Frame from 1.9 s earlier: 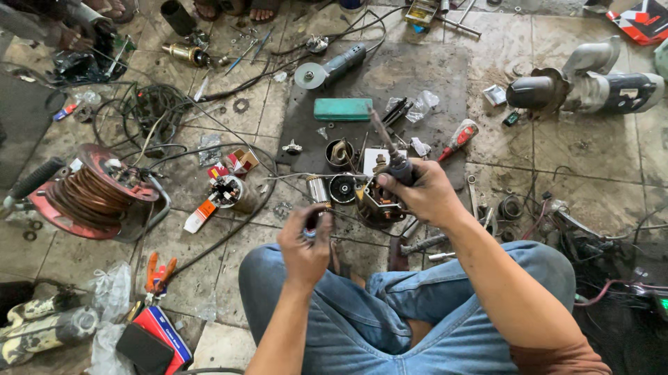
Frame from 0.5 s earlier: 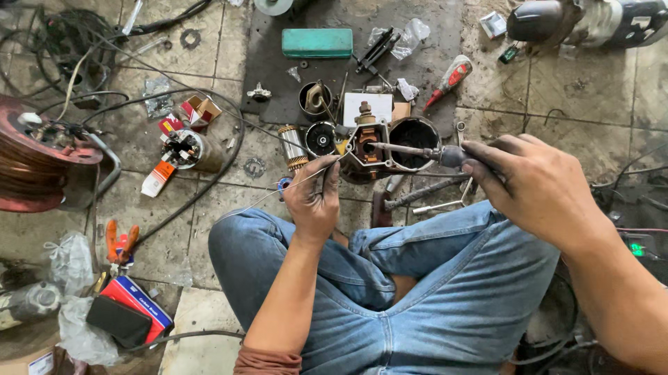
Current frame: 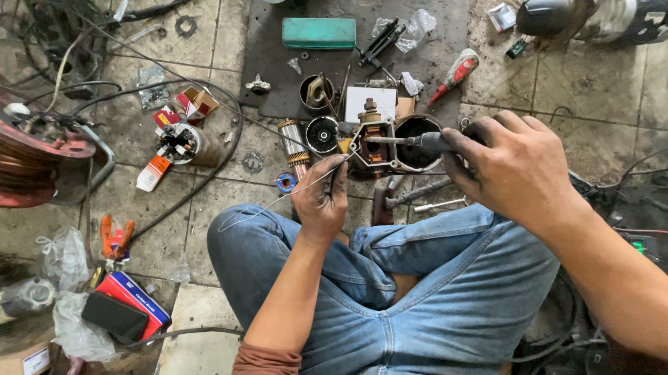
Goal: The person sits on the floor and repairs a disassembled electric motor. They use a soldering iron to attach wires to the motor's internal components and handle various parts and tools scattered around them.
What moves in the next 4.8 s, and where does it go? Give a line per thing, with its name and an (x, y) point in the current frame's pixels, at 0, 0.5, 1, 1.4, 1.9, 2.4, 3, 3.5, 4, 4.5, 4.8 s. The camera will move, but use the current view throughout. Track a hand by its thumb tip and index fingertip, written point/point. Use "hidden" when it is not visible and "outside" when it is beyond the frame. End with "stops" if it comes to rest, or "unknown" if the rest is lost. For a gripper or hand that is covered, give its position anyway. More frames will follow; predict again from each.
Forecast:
soldering iron with dark handle: (432, 142) (427, 141) (427, 148) (427, 146) (429, 143) (430, 139) (430, 137) (431, 137) (431, 138) (427, 151) (425, 156)
length of thin solder wire: (287, 195) (281, 192) (278, 188) (278, 183) (279, 183) (279, 188) (280, 190) (281, 192) (290, 168) (244, 155) (226, 148)
left hand: (345, 166)/(340, 158) (341, 164)/(336, 156) (338, 162)/(333, 154) (337, 160)/(332, 153) (339, 159)/(333, 152) (340, 160)/(334, 152) (342, 161)/(336, 154) (344, 160)/(338, 152) (326, 158)/(322, 150) (285, 143)/(285, 144) (284, 136)/(285, 138)
right hand: (449, 158)/(447, 133) (444, 157)/(443, 133) (444, 164)/(444, 143) (444, 161)/(444, 141) (448, 159)/(447, 139) (448, 150)/(446, 130) (449, 149)/(448, 128) (450, 150)/(448, 128) (449, 150)/(448, 129) (443, 169)/(444, 148) (442, 172)/(442, 151)

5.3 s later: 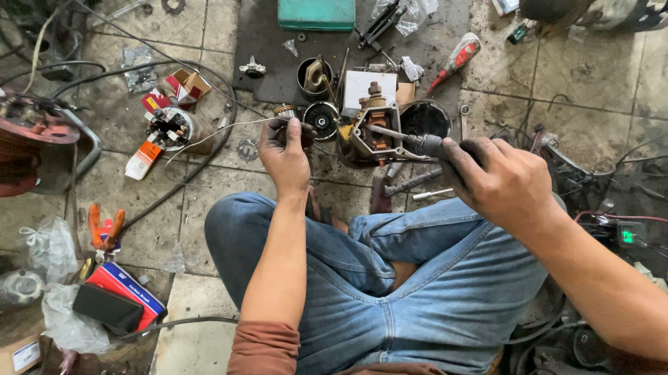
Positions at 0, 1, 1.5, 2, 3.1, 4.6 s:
soldering iron with dark handle: (431, 146) (438, 131) (440, 126) stops
length of thin solder wire: (228, 126) (237, 130) (274, 115) (327, 102) (329, 104) (334, 100)
left hand: (293, 119)/(294, 120) (306, 120)/(305, 123) (344, 124)/(344, 105) (347, 120)/(349, 104) stops
right hand: (446, 163)/(447, 141) (456, 149)/(455, 124) (460, 142)/(456, 116) (461, 145)/(457, 118) (458, 143)/(457, 115) (457, 135)/(451, 112)

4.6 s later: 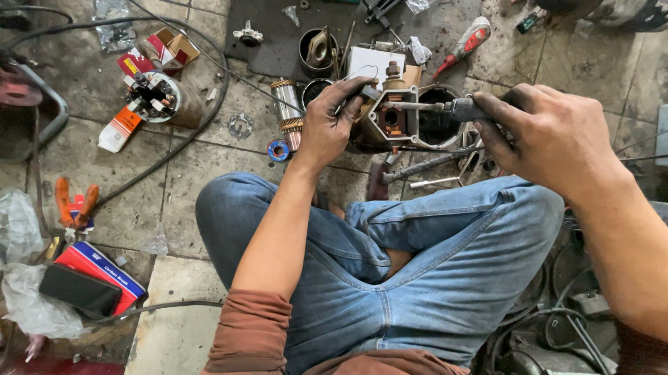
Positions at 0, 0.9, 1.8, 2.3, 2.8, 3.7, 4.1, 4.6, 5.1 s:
length of thin solder wire: (348, 78) (339, 62) stops

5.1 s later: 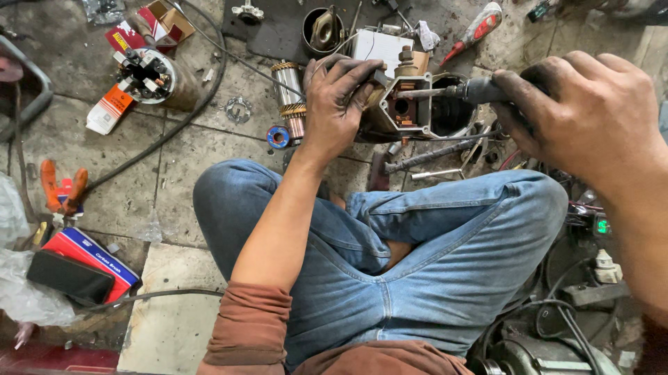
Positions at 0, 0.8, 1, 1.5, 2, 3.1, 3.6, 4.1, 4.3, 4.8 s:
soldering iron with dark handle: (476, 91) (489, 100) (499, 113) (422, 170) (421, 172) (410, 172) stops
small grey carbon brush with lead: (380, 78) (364, 85) (355, 84) (347, 133) stops
left hand: (372, 87)/(379, 63) (357, 101)/(356, 74) (354, 99)/(347, 81) (348, 139)/(341, 126) (346, 142)/(341, 129) stops
right hand: (503, 108)/(502, 76) (508, 118)/(513, 88) (517, 133)/(527, 102) (430, 186)/(436, 167) (425, 188)/(433, 169) (416, 188)/(423, 169) stops

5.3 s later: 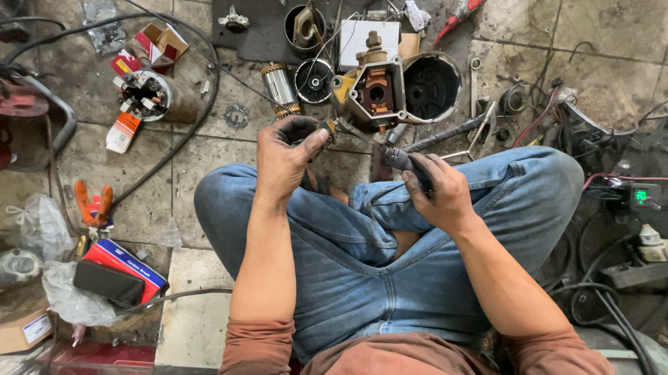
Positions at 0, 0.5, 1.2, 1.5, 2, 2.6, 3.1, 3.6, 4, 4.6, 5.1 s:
small grey carbon brush with lead: (329, 126) (327, 125) (323, 122) (329, 118) (324, 116) (320, 111) (320, 113) (319, 114) (319, 113) (320, 111) (321, 121)
left hand: (326, 133)/(320, 127) (325, 132)/(320, 128) (325, 133)/(317, 115) (324, 133)/(324, 113) (323, 131)/(313, 116) (320, 123)/(309, 110) (320, 128)/(310, 114) (319, 127)/(308, 112) (319, 125)/(309, 111) (324, 129)/(311, 109) (322, 130)/(314, 117)

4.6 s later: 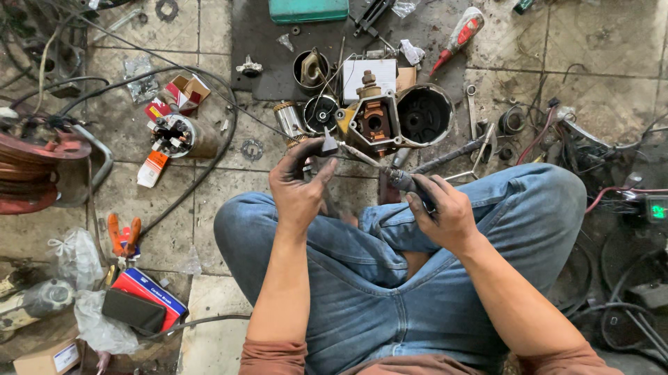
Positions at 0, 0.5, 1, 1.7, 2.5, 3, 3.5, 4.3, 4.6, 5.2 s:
soldering iron with dark handle: (399, 178) (400, 183) (396, 186) (392, 191) (394, 189) (397, 190) (409, 190) (437, 174) stops
small grey carbon brush with lead: (329, 146) (330, 154) (326, 166) (315, 167) (306, 159) (307, 156) (295, 162) (315, 160) (318, 158) (325, 162)
left hand: (333, 162)/(321, 144) (331, 162)/(324, 152) (324, 162)/(318, 157) (313, 161)/(307, 163) (306, 154)/(304, 153) (303, 152)/(302, 148) (291, 150)/(289, 150) (308, 155)/(310, 150) (311, 157)/(310, 150) (313, 163)/(317, 149)
right hand: (408, 195)/(415, 175) (410, 199)/(416, 179) (403, 199)/(408, 180) (394, 207)/(398, 192) (398, 203)/(407, 191) (401, 203)/(409, 187) (417, 201)/(418, 186) (444, 189)/(444, 173) stops

